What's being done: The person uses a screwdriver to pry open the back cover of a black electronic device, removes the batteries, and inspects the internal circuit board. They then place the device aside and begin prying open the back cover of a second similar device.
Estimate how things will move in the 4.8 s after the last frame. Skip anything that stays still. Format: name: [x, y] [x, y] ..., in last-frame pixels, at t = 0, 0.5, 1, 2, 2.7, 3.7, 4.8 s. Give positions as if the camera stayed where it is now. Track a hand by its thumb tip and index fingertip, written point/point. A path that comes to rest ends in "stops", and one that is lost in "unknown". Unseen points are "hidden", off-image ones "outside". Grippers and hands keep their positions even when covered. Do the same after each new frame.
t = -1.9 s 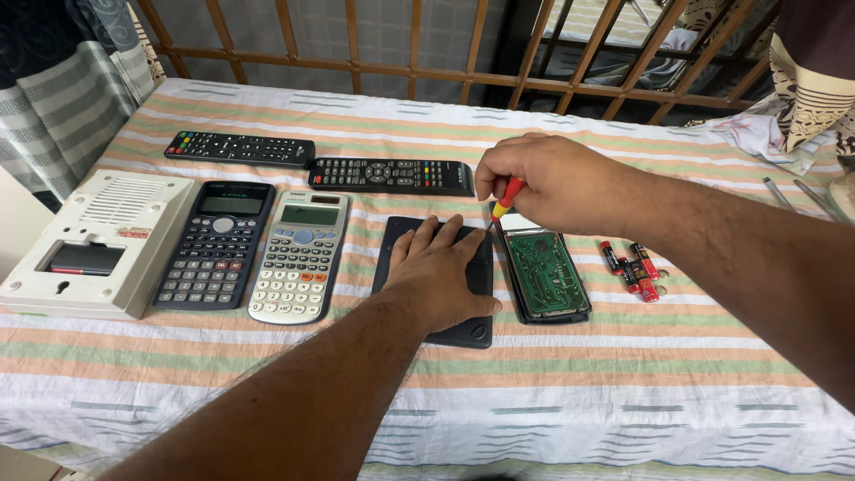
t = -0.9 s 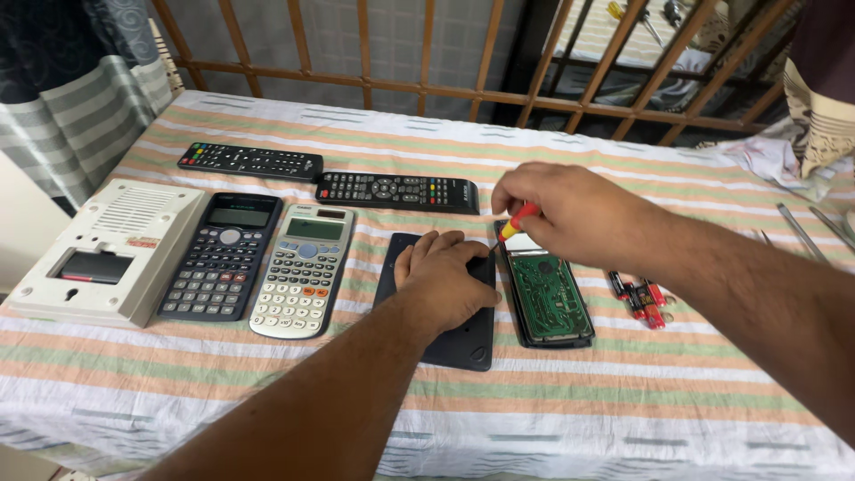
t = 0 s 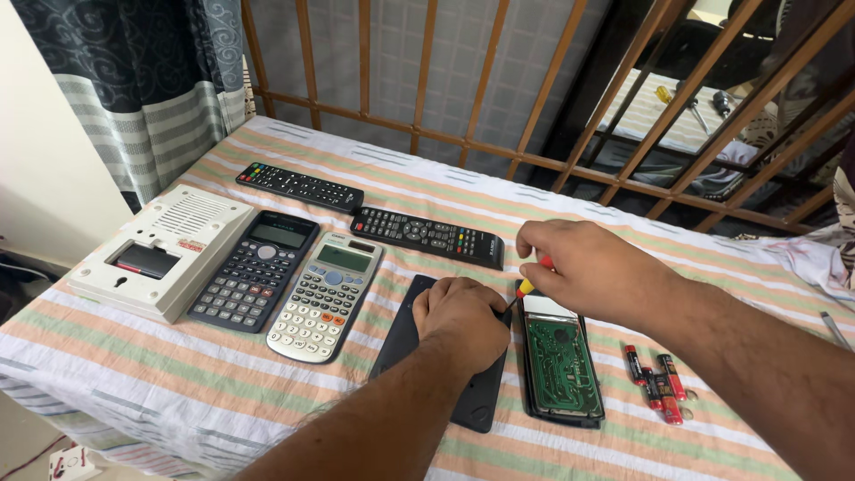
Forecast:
small red and yellow screwdriver: [533, 278] [535, 279] [546, 289] [589, 299] [569, 288] [512, 269] [522, 366]
wide black calculator: [442, 351] [442, 351] [442, 351] [442, 351] [442, 351] [452, 345] [443, 330]
left hand: [499, 332]/[506, 314] [502, 311]/[507, 307] [504, 308]/[503, 299] [500, 336]/[493, 281] [494, 299]/[498, 282] [404, 288]/[410, 287] [388, 282]/[395, 278]
right hand: [526, 272]/[527, 256] [530, 281]/[516, 267] [555, 294]/[532, 282] [585, 300]/[581, 282] [567, 288]/[564, 272] [512, 267]/[516, 237] [488, 326]/[498, 320]

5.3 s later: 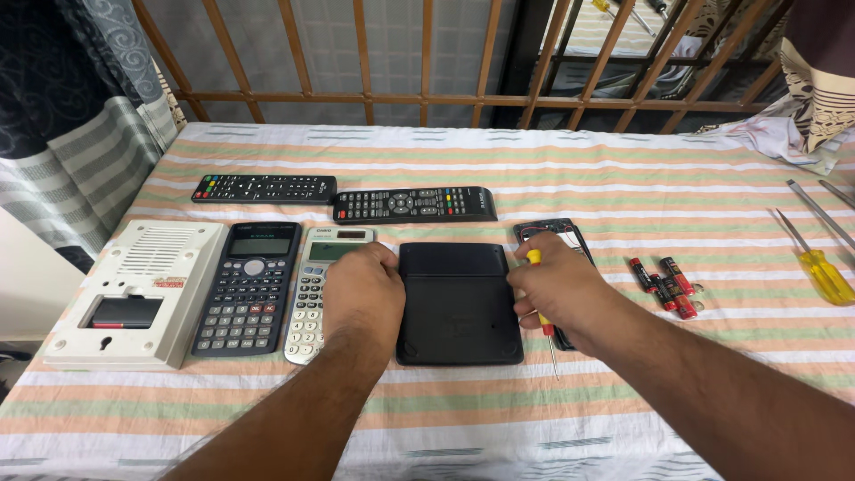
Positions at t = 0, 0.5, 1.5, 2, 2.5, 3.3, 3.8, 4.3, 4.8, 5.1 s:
small red and yellow screwdriver: [542, 305] [529, 278] [458, 273] [454, 242] [486, 267] [491, 232] [442, 223] [432, 220] [417, 216] [416, 214]
left hand: [389, 267]/[393, 266] [403, 264]/[397, 255] [449, 289]/[457, 257] [434, 269]/[452, 242] [468, 274]/[479, 250] [418, 283]/[412, 260] [419, 293]/[405, 253] stops
right hand: [509, 275]/[514, 260] [528, 284]/[516, 242] [474, 298]/[465, 256] [474, 314]/[480, 256] [506, 314]/[500, 254] [509, 231]/[504, 224] [453, 221]/[453, 216] [432, 213]/[443, 210] [403, 208]/[433, 206] [404, 204]/[431, 206]

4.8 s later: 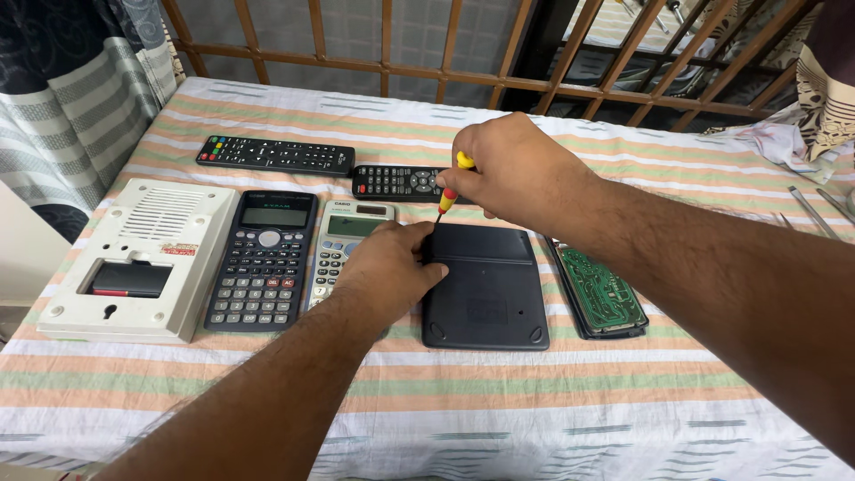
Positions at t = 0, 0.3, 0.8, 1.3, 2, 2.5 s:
right hand: [439, 180]/[467, 181] [440, 176]/[465, 181] [443, 180]/[458, 181] [438, 187]/[450, 186] [445, 185]/[460, 182] [432, 193]/[439, 190]

